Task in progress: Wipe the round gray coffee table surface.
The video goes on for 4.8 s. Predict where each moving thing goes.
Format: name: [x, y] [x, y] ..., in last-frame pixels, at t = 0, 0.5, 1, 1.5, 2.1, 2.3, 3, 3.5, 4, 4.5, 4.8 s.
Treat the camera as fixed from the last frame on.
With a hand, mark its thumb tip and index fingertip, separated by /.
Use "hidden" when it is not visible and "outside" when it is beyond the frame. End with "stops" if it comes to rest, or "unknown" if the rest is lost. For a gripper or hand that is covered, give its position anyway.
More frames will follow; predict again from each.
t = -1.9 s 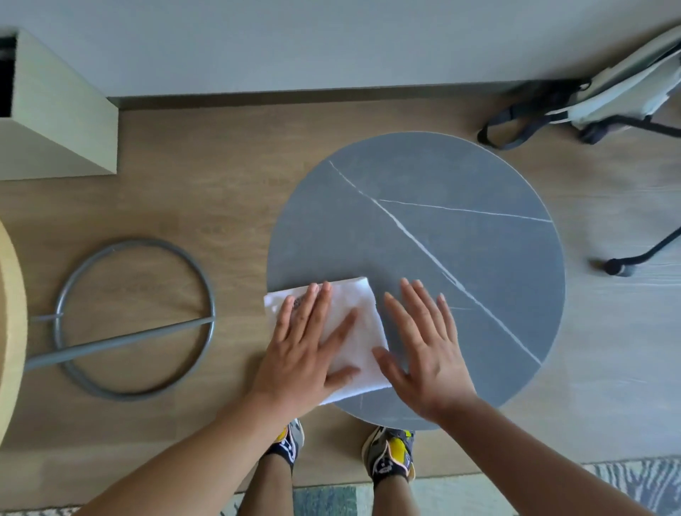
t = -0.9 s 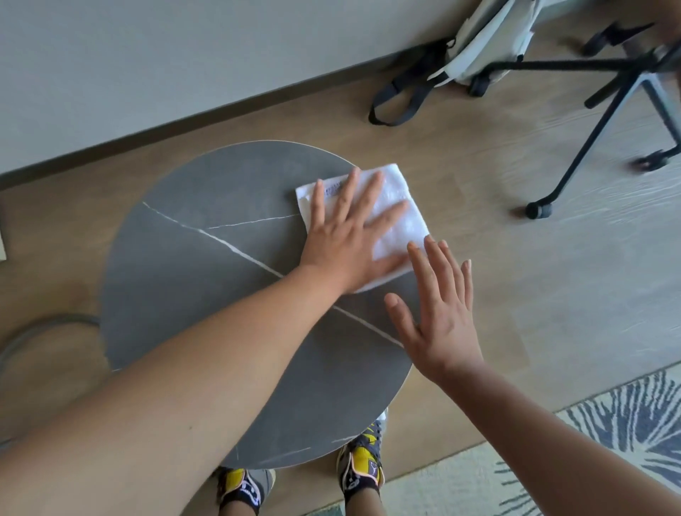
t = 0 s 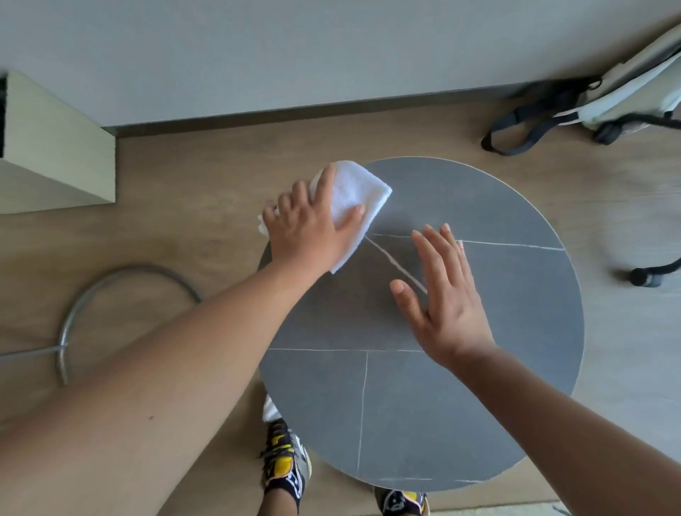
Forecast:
white cleaning cloth: [335, 211] [278, 309] [299, 391] [425, 463] [514, 403] [527, 370] [465, 201] [305, 245] [286, 331] [335, 428] [424, 459]
left hand: [356, 210]/[328, 172] [264, 314]/[249, 271] [230, 426]/[243, 391] [324, 391]/[329, 353] [452, 358]/[449, 313] [448, 341]/[447, 296] [320, 275]/[315, 240] [240, 264]/[236, 233] [289, 330]/[261, 289] [354, 439]/[323, 392] [445, 495]/[434, 418]
right hand: [400, 276]/[419, 236] [291, 277]/[270, 246] [277, 404]/[265, 357] [407, 482]/[410, 429] [532, 384]/[574, 355] [562, 351]/[596, 330] [459, 164]/[472, 172] [259, 239]/[279, 225] [333, 309]/[322, 281] [445, 321]/[459, 278] [542, 333]/[560, 288]

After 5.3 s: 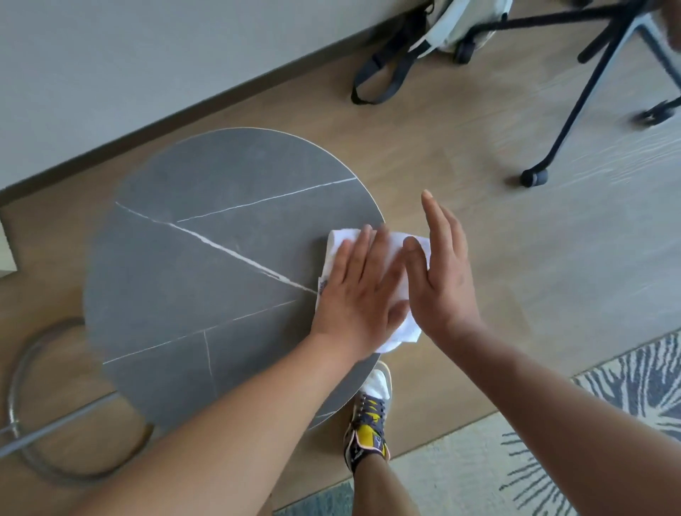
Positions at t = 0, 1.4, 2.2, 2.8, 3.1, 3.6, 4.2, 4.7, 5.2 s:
white cleaning cloth: [375, 287] [249, 366] [172, 247] [166, 334] [244, 339] [272, 198] [164, 373] [323, 390] [352, 241]
left hand: [403, 295]/[396, 237] [273, 360]/[254, 317] [169, 238]/[151, 214] [35, 325]/[39, 299] [84, 299]/[88, 276] [136, 223]/[128, 190] [84, 251]/[77, 221] [233, 252]/[228, 216] [244, 223]/[237, 189]
right hand: [415, 238]/[429, 198] [253, 230]/[268, 190] [192, 231]/[191, 205] [115, 360]/[127, 296] [208, 359]/[216, 295] [219, 197]/[254, 143] [113, 407]/[107, 339] [287, 428]/[282, 360] [323, 219]/[360, 168]

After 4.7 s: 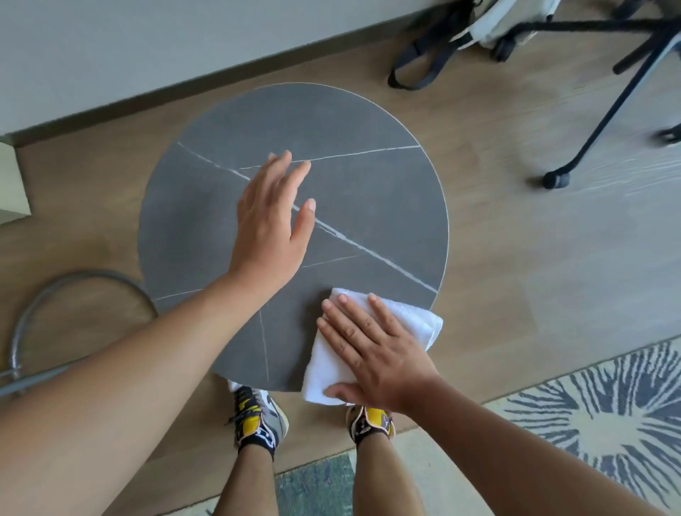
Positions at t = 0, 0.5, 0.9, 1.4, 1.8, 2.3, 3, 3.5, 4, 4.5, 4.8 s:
white cleaning cloth: [367, 346] [407, 208] [352, 131] [196, 184] [221, 316] [385, 326] [407, 167] [279, 122] [207, 287] [331, 260] [325, 262]
left hand: [306, 199]/[302, 165] [318, 173]/[313, 139] [198, 162]/[186, 130] [67, 203]/[50, 171] [97, 222]/[85, 189] [249, 205]/[241, 170] [279, 161]/[268, 124] [155, 193]/[139, 160] [97, 223]/[79, 189] [245, 259]/[235, 224] [272, 273]/[272, 239]
right hand: [330, 379]/[329, 314] [384, 182]/[423, 137] [301, 106]/[340, 88] [132, 197]/[167, 171] [181, 359]/[162, 318] [372, 369]/[337, 318] [393, 131]/[405, 133] [220, 115]/[246, 104] [168, 326]/[146, 285] [304, 257]/[306, 223] [356, 239]/[368, 212]

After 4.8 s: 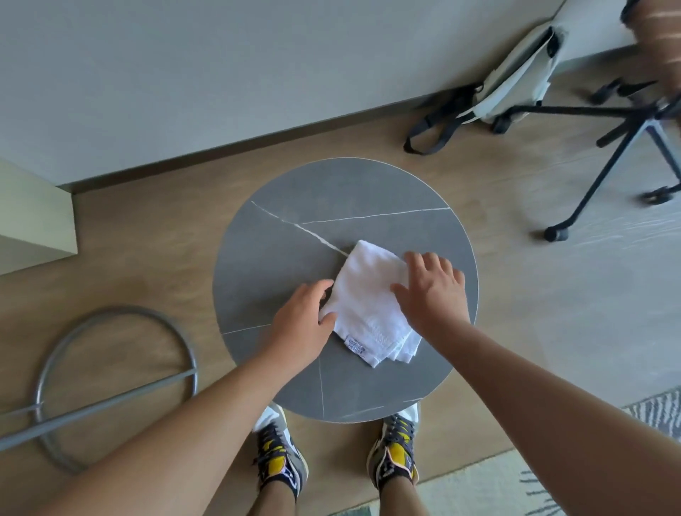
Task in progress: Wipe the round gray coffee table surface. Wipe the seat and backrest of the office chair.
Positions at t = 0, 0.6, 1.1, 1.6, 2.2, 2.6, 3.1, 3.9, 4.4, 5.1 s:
white cleaning cloth: [375, 303] [388, 243] hidden hidden hidden hidden hidden hidden hidden hidden
left hand: [331, 312]/[330, 282] [360, 253]/[395, 207] unknown
right hand: [401, 284]/[410, 261] [443, 283]/[422, 244] unknown

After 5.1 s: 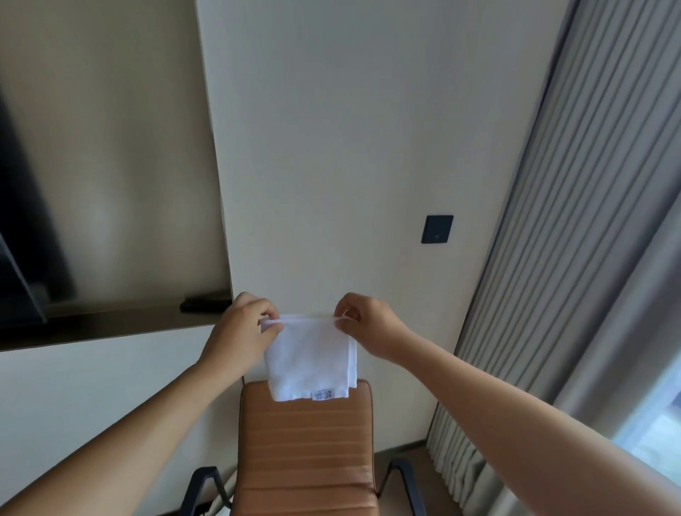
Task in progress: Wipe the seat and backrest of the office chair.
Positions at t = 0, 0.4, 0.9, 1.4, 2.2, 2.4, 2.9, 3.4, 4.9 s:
white cleaning cloth: [310, 357] [316, 363] [314, 387] [302, 387] [294, 374] [302, 397] [299, 362] [321, 331] [319, 461]
left hand: [278, 327]/[277, 324] [317, 335]/[310, 324] [310, 338]/[311, 342] [280, 330]/[285, 332] [291, 335]/[295, 331] [296, 333]/[299, 329] [265, 302]/[258, 298] [287, 282]/[303, 298] [276, 427]/[305, 382]
right hand: [341, 320]/[339, 320] [311, 309]/[313, 310] [322, 296]/[326, 308] [361, 332]/[342, 318] [307, 321]/[308, 337] [326, 327]/[310, 334] [334, 314]/[334, 299] [349, 231]/[349, 232] [321, 426]/[298, 421]

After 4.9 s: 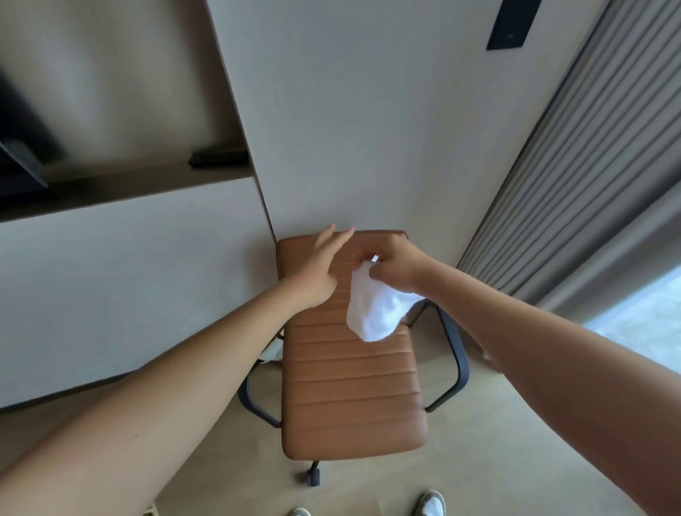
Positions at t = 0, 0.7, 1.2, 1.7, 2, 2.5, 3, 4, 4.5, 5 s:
white cleaning cloth: [378, 303] [365, 346] [348, 342] [344, 335] [347, 355] [351, 379] [353, 399] [343, 339] [324, 352] [334, 396]
brown leather office chair: [347, 346] [347, 346] [347, 346] [347, 346] [347, 346] [347, 346] [347, 346] [348, 329] [332, 343] [331, 369]
left hand: [325, 276]/[351, 230] [310, 339]/[324, 338] [308, 339]/[308, 340] [301, 333]/[305, 333] [310, 355]/[310, 351] [304, 383]/[316, 385] [341, 401]/[342, 381] [336, 347]/[332, 328] [315, 358]/[311, 343] [326, 404]/[319, 383]
right hand: [377, 272]/[351, 269] [417, 333]/[405, 328] [395, 321]/[385, 317] [398, 312]/[388, 310] [401, 327]/[388, 325] [402, 359]/[399, 363] [359, 408]/[362, 380] [344, 342]/[351, 321] [324, 354]/[329, 332] [335, 401]/[338, 372]

